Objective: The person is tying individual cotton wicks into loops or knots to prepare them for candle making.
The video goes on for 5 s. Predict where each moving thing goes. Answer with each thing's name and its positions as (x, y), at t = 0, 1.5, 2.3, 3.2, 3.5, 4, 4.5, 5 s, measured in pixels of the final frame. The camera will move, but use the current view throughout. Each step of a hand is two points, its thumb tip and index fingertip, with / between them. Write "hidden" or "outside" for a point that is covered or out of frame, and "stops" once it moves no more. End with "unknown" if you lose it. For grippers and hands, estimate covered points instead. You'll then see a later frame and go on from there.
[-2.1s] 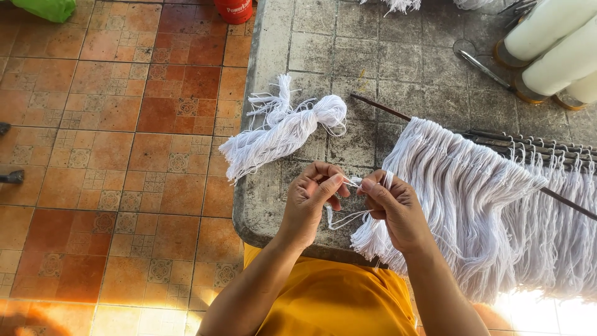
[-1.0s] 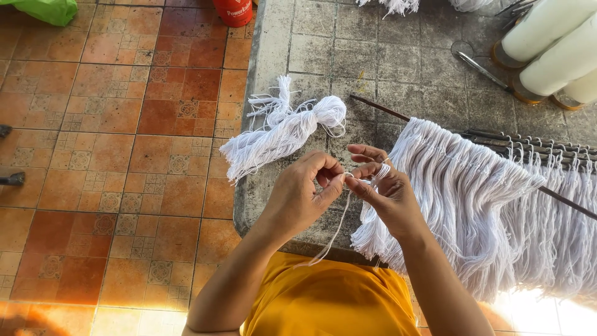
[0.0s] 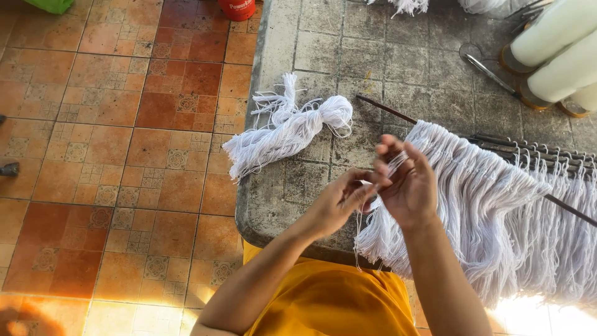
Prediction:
bunch of looped white wicks: (396, 164) (439, 144) (448, 145) (338, 176) (372, 176) (389, 181) (486, 168) (394, 167)
single white cotton wick: hidden (372, 163) (357, 169) (317, 185) (339, 170) (355, 169) (380, 162) (354, 177)
left hand: (373, 193)/(376, 183) (341, 173)/(357, 160) (301, 175)/(298, 174) (309, 185)/(309, 186) (318, 180)/(321, 180) (361, 193)/(367, 163) (308, 167)/(308, 166) (339, 188)/(344, 188)
right hand: (408, 146)/(384, 137) (396, 150)/(402, 142) (418, 149)/(423, 151) (313, 189)/(312, 186) (339, 181)/(342, 187) (355, 180)/(358, 176) (451, 156)/(462, 151) (359, 174)/(360, 171)

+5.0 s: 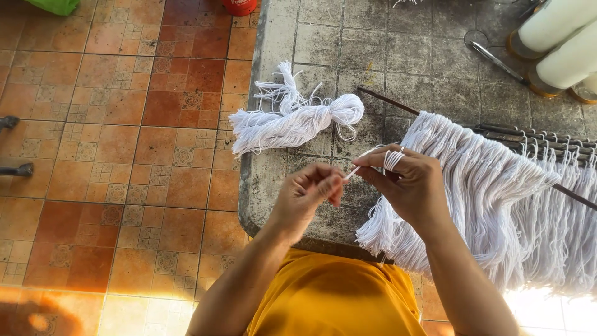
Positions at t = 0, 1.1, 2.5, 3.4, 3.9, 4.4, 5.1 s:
bunch of looped white wicks: (393, 161) (417, 172) (407, 183) (390, 178) (393, 179) (392, 174) (400, 174)
single white cotton wick: (353, 172) (371, 177) (361, 186) (364, 191) (357, 184) (359, 189) (366, 189)
left hand: (337, 183)/(343, 183) (374, 205)/(374, 199) (368, 183)/(371, 179) (368, 182)/(368, 174) (345, 171)/(346, 176) (359, 182)/(357, 185) (387, 187)/(381, 178)
right hand: (357, 169)/(358, 166) (373, 173)/(380, 167) (378, 180)/(369, 183) (371, 178)/(367, 189) (375, 182)/(368, 186) (361, 192)/(359, 176) (438, 171)/(383, 137)

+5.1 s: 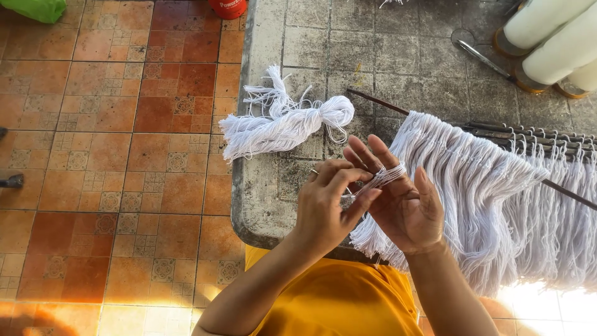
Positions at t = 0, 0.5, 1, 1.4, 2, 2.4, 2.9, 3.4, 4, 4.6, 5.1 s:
bunch of looped white wicks: (387, 176) (398, 172) (356, 121) (357, 143) (415, 170) (474, 144) (342, 168) (323, 161) (348, 169) (466, 151) (355, 157)
single white cotton wick: hidden hidden hidden (328, 144) (337, 230) (362, 169) (310, 172) (299, 174) (325, 204) (361, 171) (321, 178)
left hand: (375, 190)/(368, 180) (367, 210)/(368, 202) (314, 142)/(318, 138) (307, 137)/(316, 132) (361, 183)/(387, 175) (290, 176)/(295, 163) (294, 176)/(289, 172) (285, 173)/(279, 176) (321, 183)/(334, 166) (300, 174)/(297, 173) (306, 193)/(310, 195)
right hand: (424, 172)/(370, 139) (430, 155)/(392, 144) (331, 138)/(335, 124) (336, 161)/(336, 158) (369, 183)/(373, 176) (434, 141)/(442, 143) (322, 187)/(323, 175) (307, 175)/(311, 173) (318, 177)/(310, 171) (422, 157)/(435, 137) (328, 172)/(327, 168)

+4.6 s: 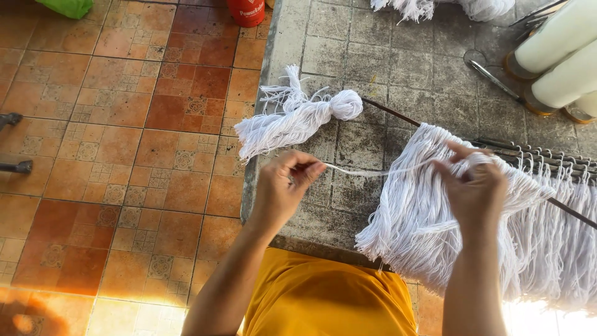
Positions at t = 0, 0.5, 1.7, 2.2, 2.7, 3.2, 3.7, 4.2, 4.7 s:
bunch of looped white wicks: (479, 161) (375, 157) (401, 178) (397, 176) (396, 175) (402, 177) (405, 174) (395, 180) (404, 173)
single white cotton wick: (378, 173) (341, 175) (373, 175) (370, 175) (366, 181) (361, 192) (363, 191) (363, 198) hidden
left hand: (320, 170)/(317, 169) (325, 189)/(328, 191) (361, 173)/(358, 174) (367, 178)/(368, 177) (353, 172)/(354, 176) (355, 175)/(356, 178) (358, 183)/(355, 183) (368, 175)/(369, 171) (380, 180)/(365, 175)
right hand: (436, 164)/(450, 146) (347, 170)/(347, 166) (372, 184)/(376, 185) (378, 174)/(369, 182) (385, 177)/(373, 186) (376, 177)/(367, 176) (371, 185)/(370, 185) (417, 165)/(383, 160) (434, 160)/(389, 141)

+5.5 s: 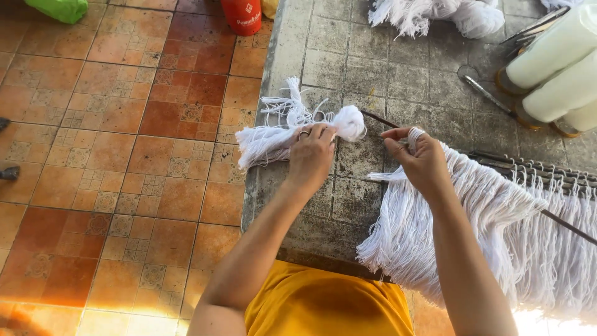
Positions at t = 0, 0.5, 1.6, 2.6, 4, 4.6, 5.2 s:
knotted bundle of white cotton wicks: (295, 137) (298, 143) (307, 150) stops
bunch of looped white wicks: (414, 138) (385, 140) (433, 175) (336, 190) (402, 178) (498, 176) (437, 185)
single white cotton wick: hidden hidden (361, 221) (376, 188) (377, 186) (387, 167) (376, 187)
left hand: (329, 146)/(335, 132) (330, 153)/(333, 143) (379, 184)/(404, 170) (309, 195)/(303, 196) (375, 207)/(384, 202) (306, 174)/(309, 172) (364, 192)/(367, 192)
right hand: (387, 143)/(387, 139) (366, 153)/(370, 151) (390, 185)/(390, 175) (325, 209)/(326, 198) (371, 179)/(371, 180) (463, 162)/(465, 170) (465, 172)/(440, 181)

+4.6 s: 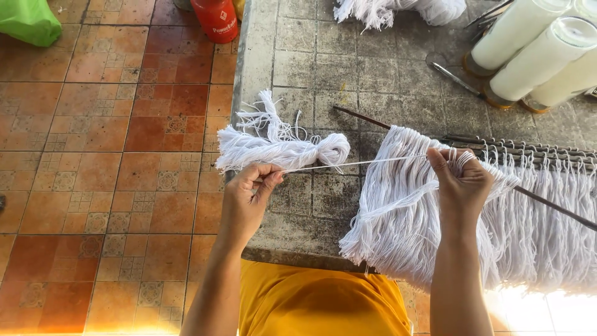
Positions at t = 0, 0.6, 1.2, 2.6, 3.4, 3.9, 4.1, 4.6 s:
bunch of looped white wicks: (463, 161) (405, 176) (388, 179) (403, 181) (379, 186) (369, 186) (371, 187) (378, 181)
single white cotton wick: (356, 162) (344, 183) (341, 185) (334, 192) (353, 189) (347, 194) (341, 194) (337, 197)
left hand: (277, 177)/(281, 174) (332, 189)/(335, 189) (329, 196)/(329, 196) (352, 226)/(358, 211) (338, 194)/(343, 195) (342, 191)/(340, 190) (331, 186)/(328, 189) (331, 192)/(331, 198)
right hand: (429, 151)/(433, 159) (430, 160)/(407, 171) (349, 188)/(350, 183) (360, 189)/(362, 189) (352, 195)/(353, 193) (357, 187)/(350, 198) (357, 191)/(347, 197) (355, 188)/(341, 179)

